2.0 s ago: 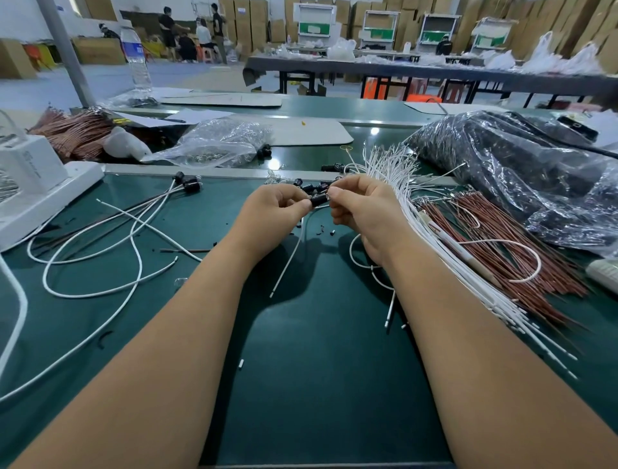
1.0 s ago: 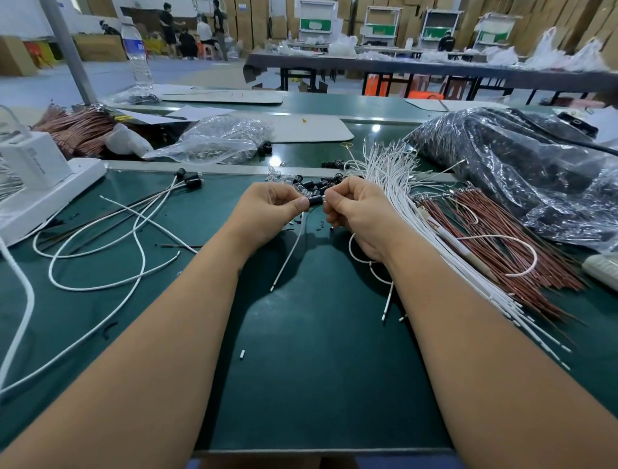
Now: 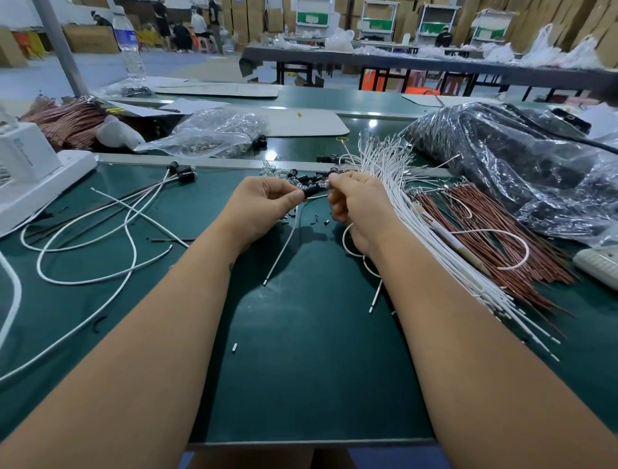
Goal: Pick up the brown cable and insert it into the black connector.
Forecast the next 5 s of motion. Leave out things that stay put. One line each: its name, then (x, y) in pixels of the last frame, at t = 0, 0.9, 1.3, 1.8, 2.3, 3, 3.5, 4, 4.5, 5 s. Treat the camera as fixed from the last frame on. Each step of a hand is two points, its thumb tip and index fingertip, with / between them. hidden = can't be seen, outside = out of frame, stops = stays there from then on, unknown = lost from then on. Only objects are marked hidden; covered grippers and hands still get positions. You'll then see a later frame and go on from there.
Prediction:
black connector: (310, 191) (312, 193) (313, 197) (312, 192) (315, 190) (311, 193) (323, 187) (307, 177) (299, 175) (296, 164)
brown cable: (177, 240) (178, 240) (180, 241) (181, 241) (182, 244) (172, 245) (190, 246) (179, 247) stops
left hand: (301, 191)/(302, 198) (306, 193)/(306, 203) (307, 196)/(305, 207) (305, 192)/(305, 203) (307, 192)/(308, 199) (303, 192)/(301, 202) (313, 184)/(317, 201) (301, 185)/(312, 186) (303, 177)/(308, 182) (286, 171)/(299, 167)
right hand: (330, 179)/(330, 186) (321, 184)/(322, 188) (320, 189)/(321, 192) (321, 187)/(325, 191) (325, 185)/(327, 191) (322, 189)/(324, 194) (333, 178)/(332, 185) (340, 180)/(337, 180) (330, 182)/(327, 181) (302, 185)/(307, 176)

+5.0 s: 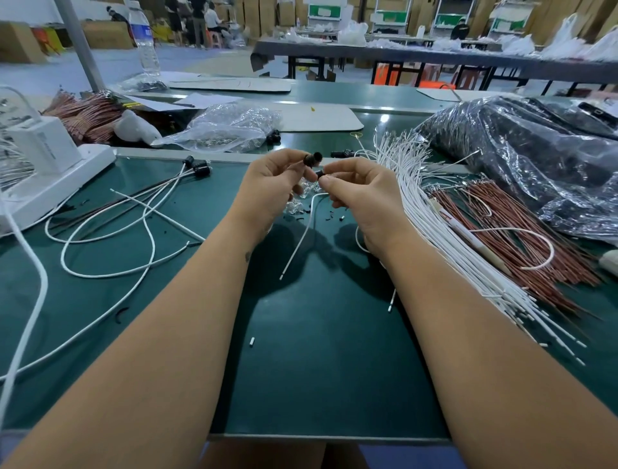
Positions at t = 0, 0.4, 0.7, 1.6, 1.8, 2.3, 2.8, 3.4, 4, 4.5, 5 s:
black connector: (312, 160) (322, 180) (322, 180) (321, 179) (319, 176) (317, 174) (315, 168) (325, 184) stops
white cable: (176, 222) (178, 225) (178, 226) (180, 229) (181, 232) (181, 228) (181, 227) (179, 235) (182, 233) stops
brown cable: (195, 244) (203, 242) (204, 242) (193, 246) (191, 248) (200, 239) (221, 200) (210, 224) stops
left hand: (302, 166)/(315, 163) (321, 182)/(318, 181) (316, 183)/(316, 180) (313, 175)/(321, 182) (318, 181)/(321, 187) (310, 180)/(317, 174) (308, 170)/(314, 165) (319, 187)/(318, 187) (318, 184)/(319, 189) (320, 181)/(321, 189) (315, 186)/(317, 187)
right hand: (317, 180)/(323, 171) (324, 177)/(328, 178) (324, 180)/(327, 182) (325, 182)/(326, 174) (319, 181)/(331, 182) (312, 191)/(320, 181) (311, 185)/(320, 168) (327, 183)/(328, 187) stops

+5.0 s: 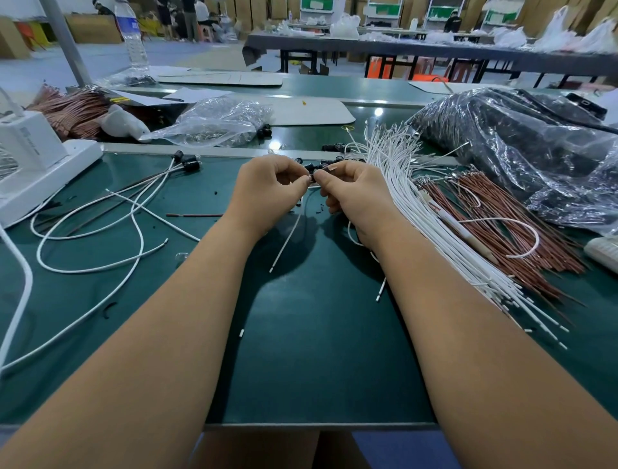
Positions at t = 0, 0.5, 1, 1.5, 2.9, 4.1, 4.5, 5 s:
right hand: (315, 173)/(319, 179) (313, 175)/(319, 182) (316, 172)/(318, 179) (315, 171)/(318, 176) (318, 174)/(321, 171) (327, 168)/(324, 171) (327, 176)/(327, 181) (328, 176)/(332, 180)

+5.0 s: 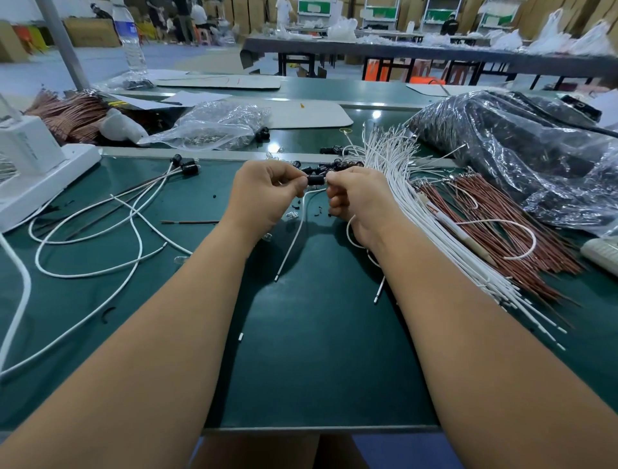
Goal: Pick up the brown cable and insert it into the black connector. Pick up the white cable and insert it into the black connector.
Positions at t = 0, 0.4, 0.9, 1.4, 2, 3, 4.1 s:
black connector: (316, 180) (318, 180) (314, 179) (311, 171) (330, 166) (192, 180) (200, 171)
white cable: (162, 236) (166, 237) (160, 236) (163, 236) (165, 232) (104, 248) (108, 209)
brown cable: (195, 222) (197, 221) (196, 221) (194, 224) (199, 225) (157, 182) (124, 199)
white cable: (303, 219) (303, 219) (303, 219) (303, 219) (303, 219) (303, 219) (346, 233)
left hand: (303, 181)/(306, 180) (308, 183)/(311, 189) (305, 180)/(308, 183) (299, 172)/(304, 178) (305, 175)/(310, 177) (132, 183)/(140, 190) (301, 177)/(308, 171)
right hand: (326, 179)/(330, 183) (327, 174)/(333, 180) (323, 169)/(326, 180) (336, 158)/(317, 168) (346, 164)/(340, 162) (314, 179)/(311, 178) (323, 183)/(328, 173)

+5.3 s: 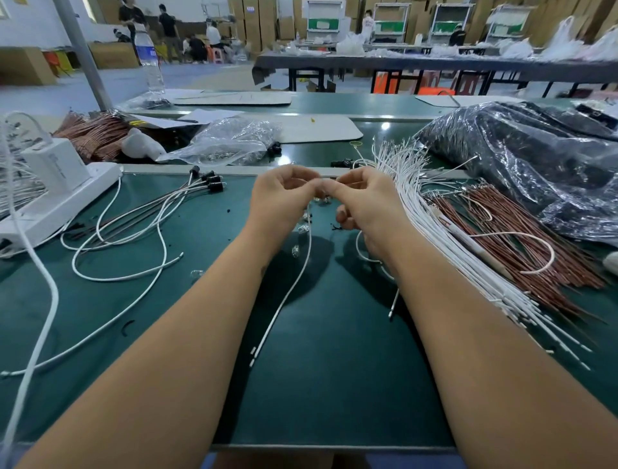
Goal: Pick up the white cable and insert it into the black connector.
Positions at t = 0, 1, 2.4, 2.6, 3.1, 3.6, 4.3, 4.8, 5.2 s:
white cable: (310, 237) (328, 185) (344, 157) (354, 158) (382, 168) (383, 166) (368, 172) (361, 172) (317, 167)
black connector: hidden hidden (340, 201) (343, 206) (309, 182) (317, 181) (323, 184) (322, 184) (356, 165)
left hand: (321, 184)/(320, 181) (322, 176)/(338, 202) (335, 205)/(344, 191) (339, 210)/(348, 201) (305, 183)/(307, 172) (314, 191)/(313, 180) (317, 189)/(314, 182) (312, 188)/(318, 185) (256, 174)/(262, 175)
right hand: (319, 180)/(335, 183) (381, 157)/(377, 161) (338, 176)/(325, 195) (333, 183)/(329, 188) (345, 179)/(354, 175) (349, 178)/(353, 174) (335, 187)/(334, 183) (328, 183)/(322, 176) (358, 169)/(359, 160)

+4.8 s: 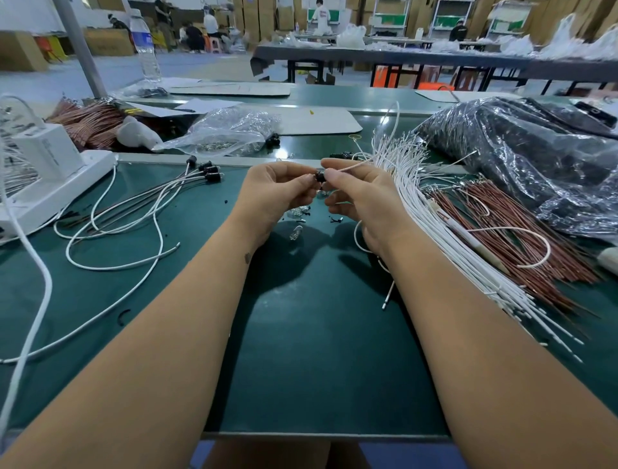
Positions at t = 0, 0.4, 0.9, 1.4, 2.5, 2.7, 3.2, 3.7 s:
white cable: (359, 164) (315, 158) (309, 148) (233, 211) (202, 223) (197, 222) (193, 222) (189, 219)
black connector: (321, 176) (355, 157) (318, 178) (318, 181) (317, 179) (309, 173) stops
left hand: (310, 180)/(316, 177) (253, 165)/(259, 166) (300, 177)/(299, 130) (315, 177)/(319, 173) (307, 180)/(312, 179) (296, 175)/(302, 182) (292, 177)/(298, 184) (292, 173)/(298, 175)
right hand: (326, 175)/(321, 168) (357, 162)/(358, 153) (323, 179)/(330, 176) (324, 184)/(325, 178) (323, 185)/(329, 173) (331, 180)/(341, 173) (333, 173)/(331, 171) (340, 173)/(336, 174)

